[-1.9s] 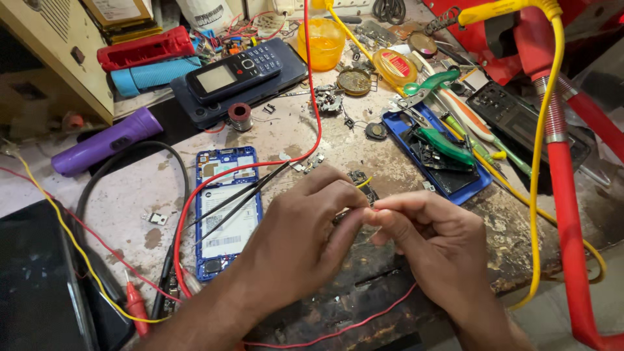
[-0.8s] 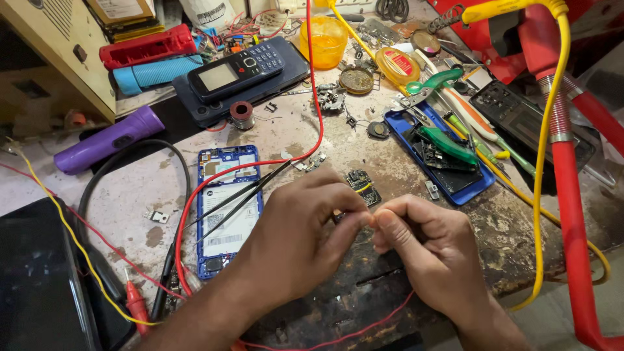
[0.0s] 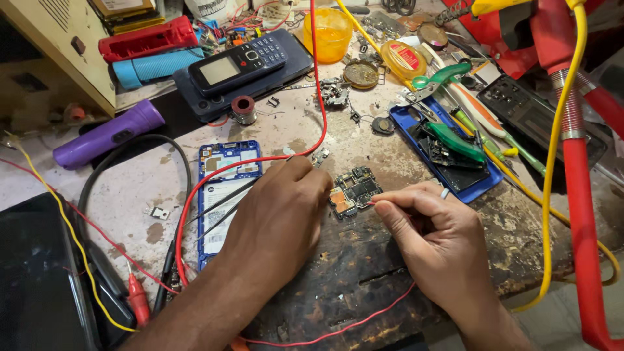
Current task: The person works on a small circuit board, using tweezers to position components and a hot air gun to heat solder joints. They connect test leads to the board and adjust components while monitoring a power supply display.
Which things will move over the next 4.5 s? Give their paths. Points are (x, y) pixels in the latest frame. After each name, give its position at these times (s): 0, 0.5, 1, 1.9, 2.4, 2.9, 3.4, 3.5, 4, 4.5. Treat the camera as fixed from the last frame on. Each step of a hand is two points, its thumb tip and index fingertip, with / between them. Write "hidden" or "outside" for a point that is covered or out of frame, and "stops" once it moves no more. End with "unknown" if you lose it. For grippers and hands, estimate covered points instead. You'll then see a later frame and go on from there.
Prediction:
thin red test wire: (376, 313) (375, 313) (375, 316) (374, 315) (378, 325) (383, 320) (383, 331) (383, 333) (383, 338) (382, 338)
left hand: (321, 202)/(325, 187) (318, 204)/(326, 197) (322, 201)/(331, 185) (325, 210)/(331, 204) (333, 225)/(331, 203) (324, 219)/(330, 204) (325, 219)/(331, 203) (327, 220)/(331, 204) (334, 219)/(332, 203) (334, 218)/(332, 203)
right hand: (380, 208)/(377, 202) (377, 208)/(375, 204) (375, 209)/(374, 205) (372, 212)/(368, 206) (368, 215)/(371, 210) (392, 206)/(395, 201) (374, 217)/(379, 209) (369, 218)/(374, 211) (364, 221)/(369, 212) (364, 221)/(369, 213)

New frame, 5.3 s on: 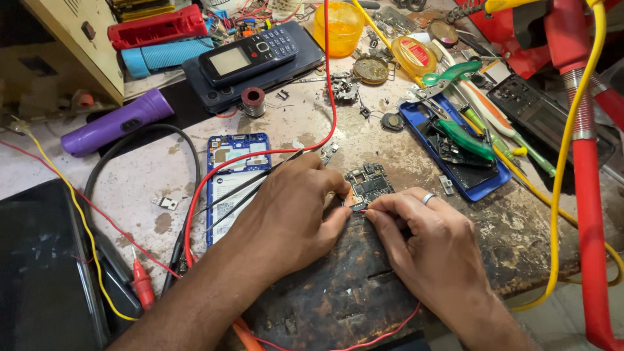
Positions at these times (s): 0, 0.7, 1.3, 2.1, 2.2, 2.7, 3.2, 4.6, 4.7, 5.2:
thin red test wire: (390, 333) (389, 333) (392, 335) (397, 330) (402, 325) (410, 265) (410, 262) (404, 249) stops
thin yellow test wire: (91, 237) (91, 236) (91, 237) (90, 233) (87, 230) (74, 217) (78, 228) (70, 215) stops
black metal tweezers: (241, 189) (241, 189) (241, 189) (241, 189) (241, 189) (241, 189) (241, 189) (219, 192) (221, 179) (222, 55)
right hand: (373, 215)/(378, 207) (372, 214)/(377, 209) (366, 214)/(372, 212) (367, 216)/(376, 207) (367, 215)/(386, 206) (484, 180)/(475, 175) (541, 119)/(545, 95) (263, 180)/(260, 155) (261, 177)/(252, 158) (242, 77)/(245, 68)

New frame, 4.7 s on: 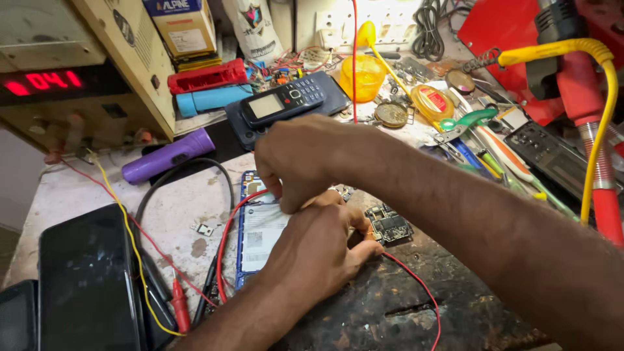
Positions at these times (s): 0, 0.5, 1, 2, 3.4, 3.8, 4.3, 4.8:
thin red test wire: (428, 291) (430, 293) (430, 294) (431, 294) (420, 282) (417, 278) stops
black metal tweezers: (265, 216) (282, 119) (505, 181) (476, 190) stops
right hand: (295, 213)/(288, 196) (288, 130)/(290, 121) (511, 202)/(480, 165) (435, 217)/(436, 203) (434, 219)/(434, 206) (437, 218)/(435, 205) stops

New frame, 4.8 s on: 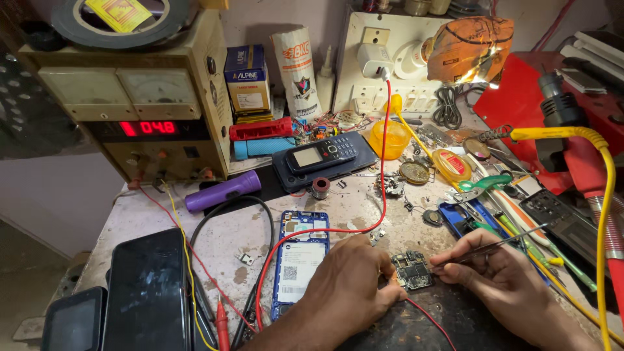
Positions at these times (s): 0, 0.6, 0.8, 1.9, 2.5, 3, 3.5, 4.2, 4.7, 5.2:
thin red test wire: (433, 321) (446, 334) (446, 334) (436, 322) (436, 322) (436, 323) (439, 324) (444, 329) (435, 322) (431, 317)

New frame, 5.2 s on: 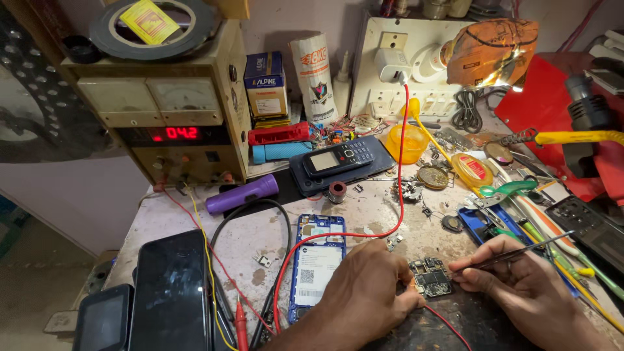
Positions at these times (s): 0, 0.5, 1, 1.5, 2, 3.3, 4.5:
thin red test wire: (450, 326) (457, 333) (461, 340) (463, 339) (452, 326) (465, 338) (458, 330)

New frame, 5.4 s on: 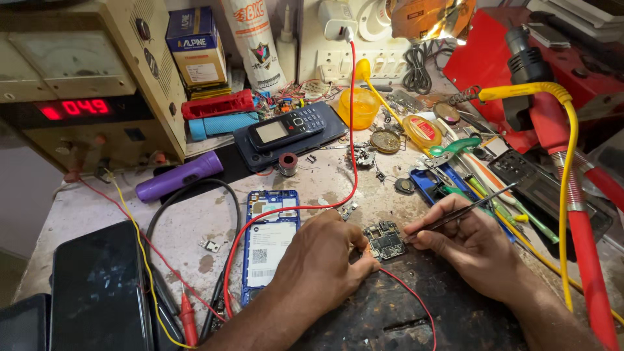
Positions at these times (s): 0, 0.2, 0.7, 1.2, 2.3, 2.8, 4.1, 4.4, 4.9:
thin red test wire: (419, 299) (421, 298) (405, 286) (405, 287) (424, 300) (422, 296) (405, 282) (405, 282) (417, 292)
black metal tweezers: (462, 211) (463, 211) (465, 210) (464, 210) (461, 211) (464, 210) (464, 210) (463, 209) (477, 203)
left hand: (373, 263)/(359, 250) (375, 266)/(361, 253) (376, 268)/(361, 254) (373, 270)/(359, 255) (374, 263)/(361, 254) (376, 266)/(362, 253) (380, 270)/(365, 256) (375, 267)/(362, 255) (351, 242)/(365, 230)
right hand: (425, 236)/(427, 223) (426, 236)/(428, 222) (429, 233)/(433, 219) (427, 234)/(430, 221) (424, 237)/(426, 223) (427, 236)/(428, 222) (431, 234)/(433, 220) (429, 234)/(431, 220) (451, 220)/(443, 215)

